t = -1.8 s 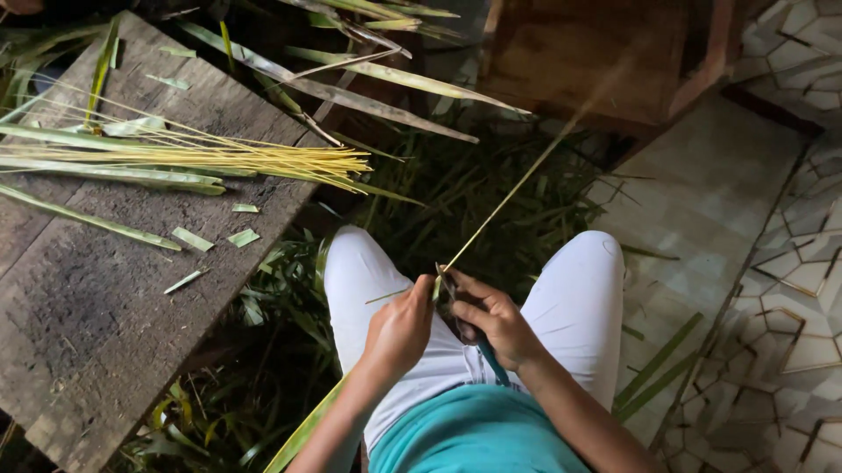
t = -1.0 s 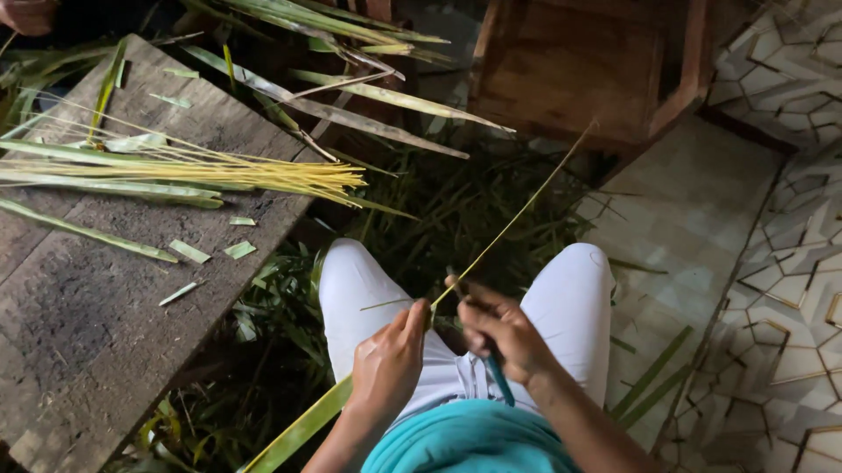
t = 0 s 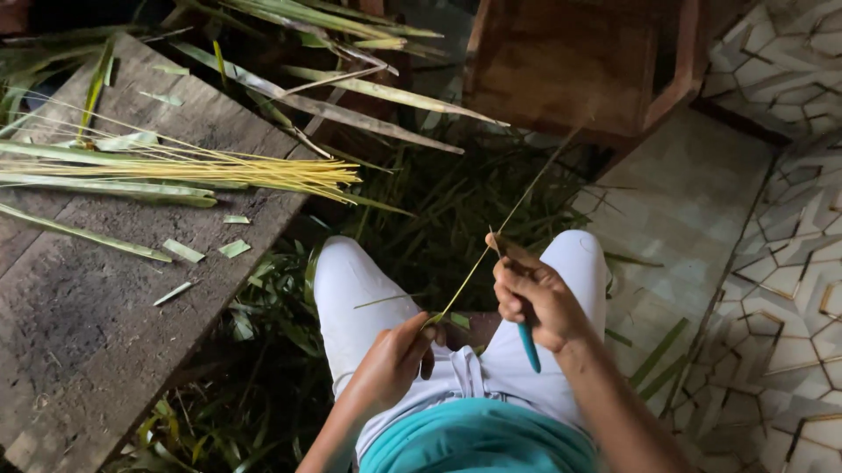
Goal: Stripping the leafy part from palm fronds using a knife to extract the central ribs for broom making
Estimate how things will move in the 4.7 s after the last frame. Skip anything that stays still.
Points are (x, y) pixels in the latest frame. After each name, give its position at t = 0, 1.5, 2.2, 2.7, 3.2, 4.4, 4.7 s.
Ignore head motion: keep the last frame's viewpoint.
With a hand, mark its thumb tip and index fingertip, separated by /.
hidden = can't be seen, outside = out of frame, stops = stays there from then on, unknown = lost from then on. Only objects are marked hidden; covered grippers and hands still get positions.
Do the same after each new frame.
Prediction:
blue-handled knife: (516, 305) (511, 326) (499, 340) (534, 312) (542, 311) (498, 339) (532, 325)
palm leaflet with thin yellow rib: (457, 296) (453, 295) (449, 314) (453, 312) (461, 314) (474, 288) (479, 293)
left hand: (429, 333)/(435, 347) (418, 340)/(429, 308) (426, 346)/(443, 335) (426, 350)/(441, 333) (428, 357)/(436, 334) (446, 325)/(464, 292) (453, 324)/(460, 294)
right hand: (504, 276)/(491, 240) (496, 298)/(479, 260) (483, 324)/(466, 285) (518, 291)/(503, 251) (527, 285)/(514, 252) (481, 329)/(468, 283) (523, 295)/(508, 261)

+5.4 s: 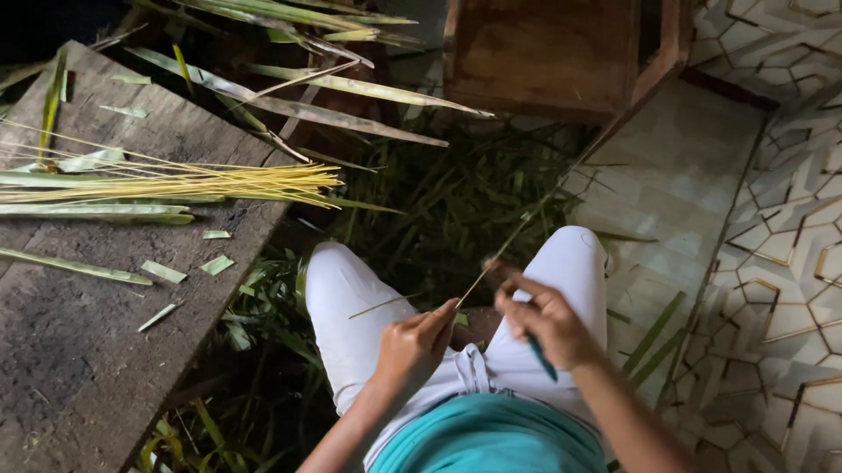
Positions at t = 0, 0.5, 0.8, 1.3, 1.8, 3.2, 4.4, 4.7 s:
blue-handled knife: (524, 325) (534, 306) (511, 341) (523, 330) (537, 311) (544, 295) (506, 339) (539, 307)
palm leaflet with thin yellow rib: (470, 290) (470, 293) (458, 296) (469, 301) (469, 311) (457, 319) (450, 317) (452, 311)
left hand: (447, 320)/(454, 301) (441, 330)/(447, 305) (438, 325)/(443, 302) (442, 337)/(451, 320) (435, 352)/(446, 331) (422, 374)/(435, 371) (415, 357)/(424, 342) (406, 362)/(416, 344)
right hand: (506, 307)/(492, 267) (520, 281)/(507, 242) (486, 324)/(473, 280) (505, 308)/(487, 268) (523, 283)/(506, 253) (529, 269)/(510, 240) (484, 317)/(466, 283) (521, 279)/(499, 252)

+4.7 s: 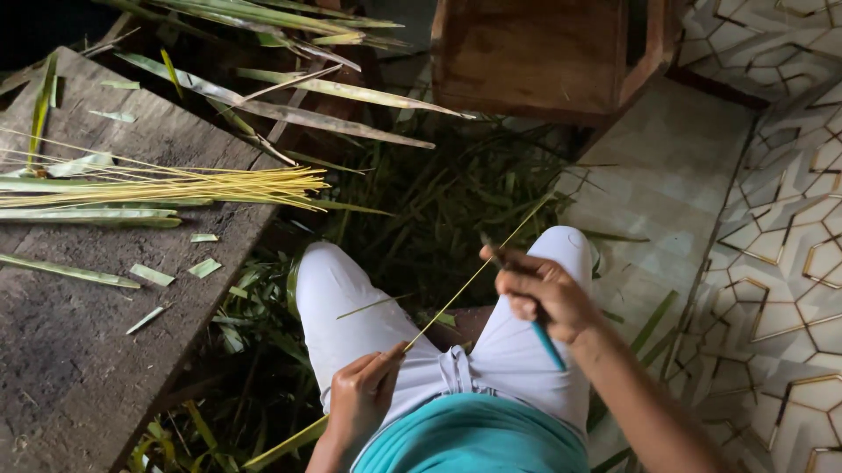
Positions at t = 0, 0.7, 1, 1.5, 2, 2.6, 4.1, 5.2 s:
blue-handled knife: (526, 307) (521, 329) (576, 294) (517, 349) (563, 300) (515, 349) (570, 299) (597, 245)
palm leaflet with thin yellow rib: (441, 313) (437, 318) (446, 313) (443, 311) (460, 315) (457, 326) (469, 310) (457, 292)
left hand: (395, 364)/(405, 345) (388, 363)/(392, 340) (382, 364)/(388, 342) (402, 367)/(416, 361) (396, 385)/(407, 402) (400, 380)/(412, 399) (384, 388)/(392, 410) (372, 374)/(381, 399)
right hand: (509, 280)/(487, 253) (505, 295)/(481, 267) (566, 252)/(544, 223) (496, 333)/(473, 276) (551, 266)/(530, 232) (495, 334)/(466, 288) (564, 272)/(541, 232) (603, 210)/(584, 170)

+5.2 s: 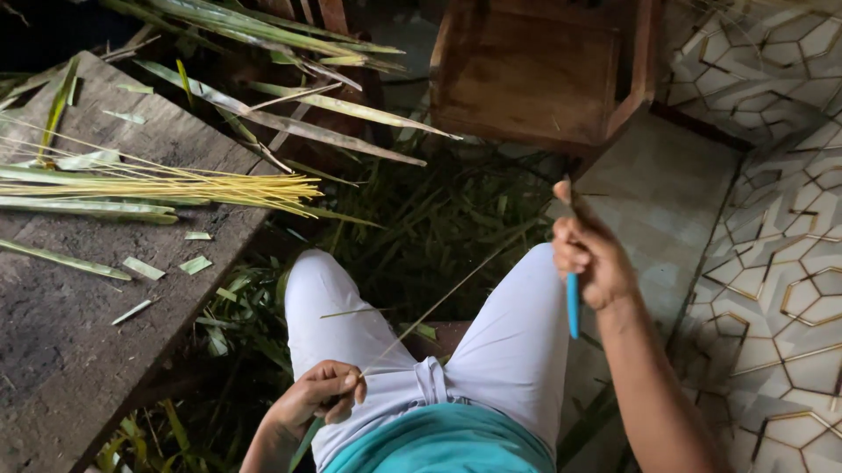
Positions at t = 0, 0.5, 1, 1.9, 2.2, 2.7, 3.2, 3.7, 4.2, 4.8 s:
blue-handled knife: (571, 260) (489, 326) (486, 334) (463, 354) (463, 336) (471, 301) (472, 332) (472, 341) (506, 303) (500, 308)
palm leaflet with thin yellow rib: (441, 301) (450, 288) (447, 295) (443, 309) (451, 281) (413, 270) (433, 285) (422, 292) (422, 305) (419, 302)
left hand: (354, 375)/(360, 400) (439, 317)/(447, 308) (424, 331)/(429, 328) (422, 312)/(421, 328) (423, 304)/(426, 316) (393, 303)/(400, 310) (416, 320)/(420, 300) (405, 321)/(404, 308) (398, 341)/(396, 346) (396, 336)/(400, 317)
right hand: (576, 227)/(561, 189) (475, 292)/(459, 260) (471, 306)/(467, 329) (441, 338)/(432, 332) (443, 312)/(429, 295) (452, 276)/(451, 239) (452, 308)/(436, 282) (449, 314)/(425, 278) (492, 272)/(471, 243) (486, 277)/(465, 245)

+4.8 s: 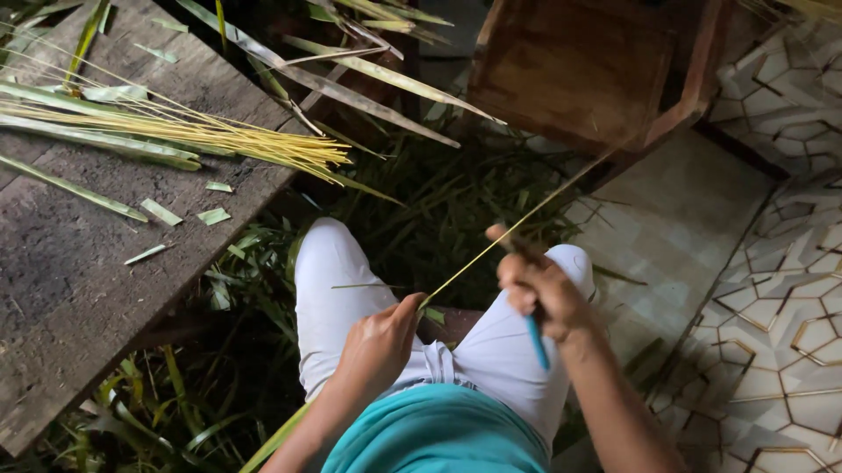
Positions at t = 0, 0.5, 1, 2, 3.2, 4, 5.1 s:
blue-handled knife: (525, 302) (521, 306) (536, 295) (475, 335) (474, 316) (490, 293) (482, 327)
palm leaflet with thin yellow rib: (443, 285) (450, 290) (448, 292) (481, 272) (436, 253) (437, 271) (455, 274)
left hand: (416, 316)/(422, 298) (430, 316)/(427, 330) (423, 319)/(419, 329) (447, 297)/(441, 306) (419, 290)/(420, 273) (410, 311)/(412, 275) (437, 308)/(435, 305)
right hand: (516, 269)/(496, 234) (507, 271)/(491, 238) (533, 256)/(525, 221) (455, 310)/(455, 312) (454, 289)/(448, 248) (481, 260)/(467, 234) (461, 298)/(448, 274)

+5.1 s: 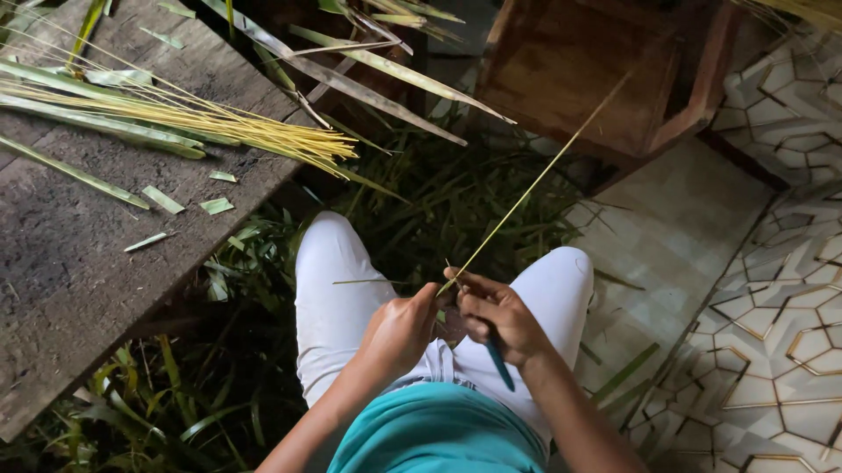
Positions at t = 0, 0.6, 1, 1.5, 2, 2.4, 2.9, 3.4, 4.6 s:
blue-handled knife: (483, 330) (494, 331) (484, 341) (497, 338) (517, 324) (539, 299) (521, 316) (524, 307) (477, 346)
palm leaflet with thin yellow rib: (458, 275) (455, 273) (460, 278) (463, 282) (467, 288) (455, 288) (456, 288) (462, 291) (487, 269)
left hand: (438, 308)/(436, 305) (421, 308)/(433, 288) (428, 313)/(436, 272) (440, 311)/(437, 322) (440, 321)/(438, 338) (418, 320)/(420, 298) (425, 321)/(430, 300) (434, 323)/(432, 341) (449, 305)/(443, 307)
right hand: (464, 300)/(451, 274) (475, 296)/(469, 275) (468, 310)/(447, 277) (476, 296)/(461, 271) (498, 279)/(480, 254) (537, 264)/(512, 236) (520, 277)/(495, 247) (513, 260)/(511, 266) (460, 315)/(454, 311)

